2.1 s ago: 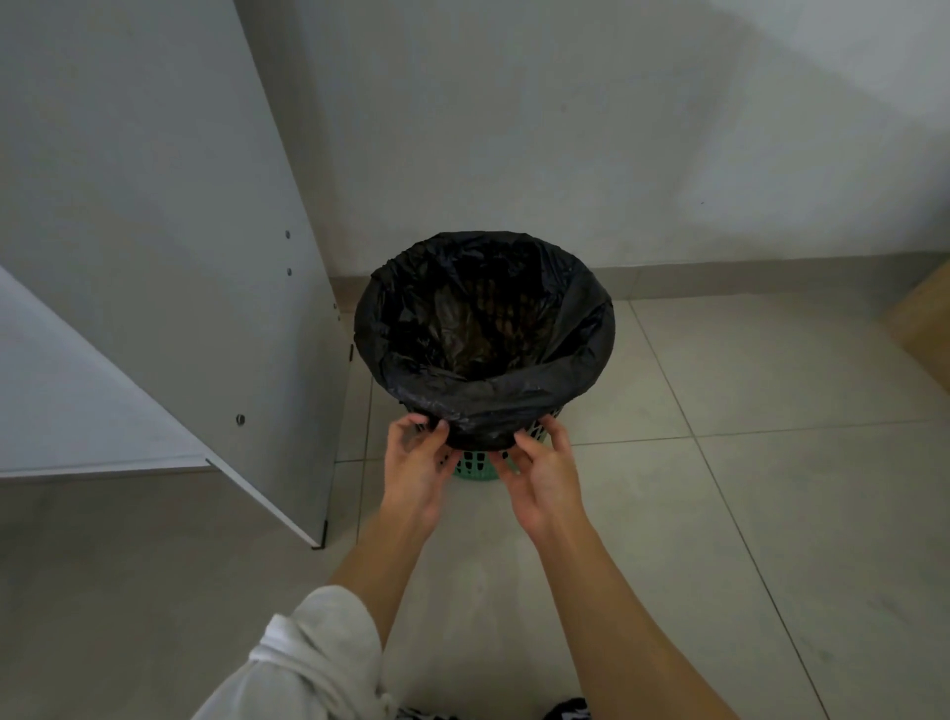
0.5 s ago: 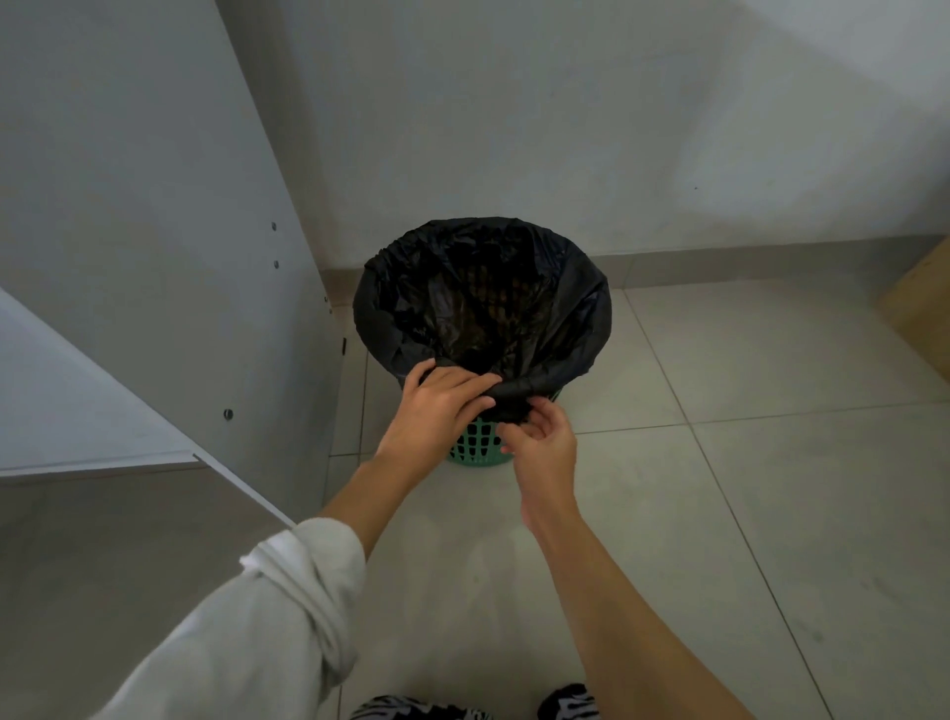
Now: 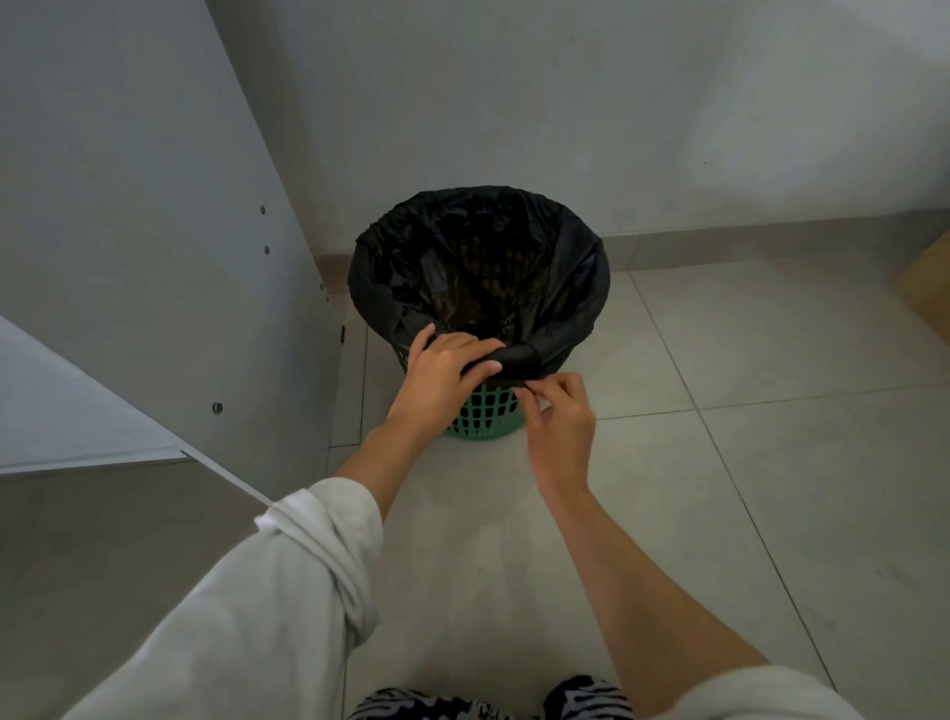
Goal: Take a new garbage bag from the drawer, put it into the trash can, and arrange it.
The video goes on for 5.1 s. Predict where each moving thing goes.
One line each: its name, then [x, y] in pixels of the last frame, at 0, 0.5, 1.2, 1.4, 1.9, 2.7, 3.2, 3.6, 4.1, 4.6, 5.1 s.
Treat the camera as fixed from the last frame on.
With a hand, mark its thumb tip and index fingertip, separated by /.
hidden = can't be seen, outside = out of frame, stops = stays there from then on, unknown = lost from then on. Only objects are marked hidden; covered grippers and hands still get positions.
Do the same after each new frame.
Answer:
left hand: [492, 352]/[499, 333] [493, 396]/[481, 402] [504, 376]/[504, 379] [501, 382]/[503, 384] [499, 392]/[492, 397] [499, 407]/[500, 400] [505, 385]/[511, 390] [512, 383]/[515, 391] [493, 378]/[492, 351] stops
right hand: [524, 387]/[524, 384] [522, 389]/[521, 385] [519, 381]/[531, 372] [508, 379]/[510, 404] [506, 393]/[505, 400] [506, 401]/[505, 406] [516, 400]/[513, 393] [519, 390]/[516, 385] [515, 393]/[515, 370] [523, 394]/[520, 384] [518, 391]/[530, 378]

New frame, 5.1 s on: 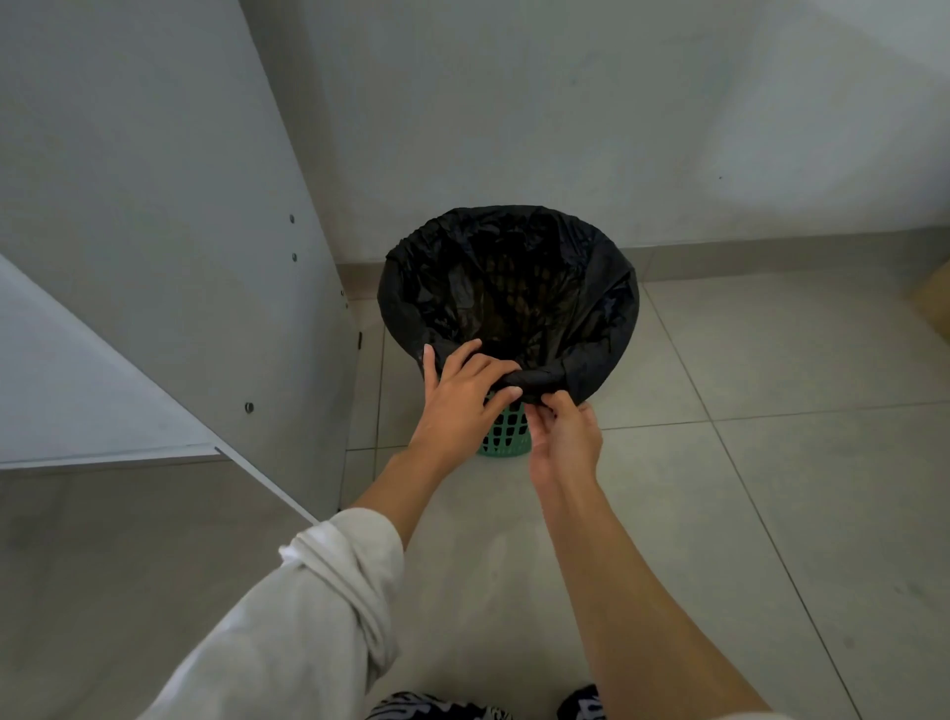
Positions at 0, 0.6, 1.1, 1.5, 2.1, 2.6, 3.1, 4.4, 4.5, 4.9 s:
black garbage bag: [509, 301] [507, 295] [506, 290] [507, 289] [504, 284] [504, 286] [502, 284] [495, 283] [497, 282] [488, 279]
green mesh trash can: [506, 350] [505, 346] [503, 343] [504, 341] [503, 335] [502, 336] [499, 333] [495, 334] [495, 334] [487, 330]
left hand: [515, 378]/[516, 358] [519, 377]/[520, 356] [511, 359]/[527, 354] [511, 359]/[529, 355] [515, 355]/[530, 352] [515, 361]/[527, 361] [515, 358]/[529, 355] [504, 367]/[517, 348] [486, 365]/[495, 337] [472, 362]/[480, 344]
right hand: [537, 397]/[550, 384] [522, 393]/[528, 387] [516, 395]/[533, 379] [502, 392]/[530, 376] [541, 384]/[537, 375] [516, 389]/[515, 364] [552, 345]/[527, 354] [532, 353]/[523, 358] [515, 349]/[517, 359] [526, 354]/[540, 368]

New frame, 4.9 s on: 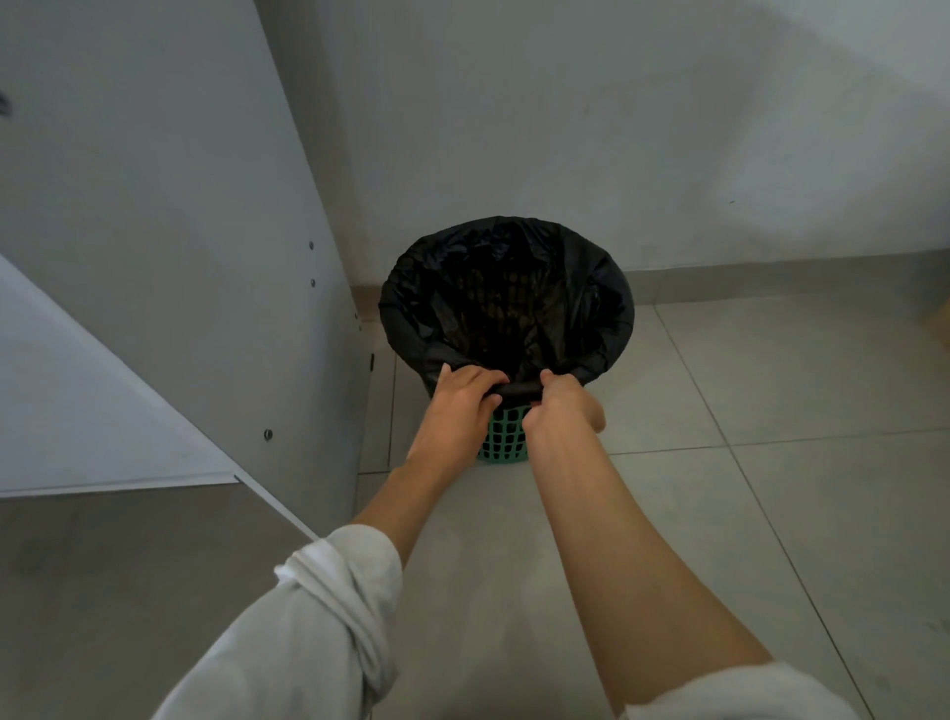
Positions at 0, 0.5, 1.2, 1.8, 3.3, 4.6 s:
black garbage bag: [506, 306] [508, 311] [542, 309] [527, 306] [528, 306] [554, 300]
green mesh trash can: [505, 356] [506, 361] [533, 359] [524, 358] [522, 358] [545, 353]
left hand: [490, 389]/[498, 370] [474, 391]/[493, 412] [485, 360]/[495, 377] [499, 364]/[497, 380] [459, 350]/[469, 370] [490, 358]/[494, 370]
right hand: [545, 380]/[558, 395] [533, 369]/[539, 381] [530, 386]/[543, 389] [549, 379]/[613, 373] [528, 394]/[518, 372] [561, 396]/[548, 375]

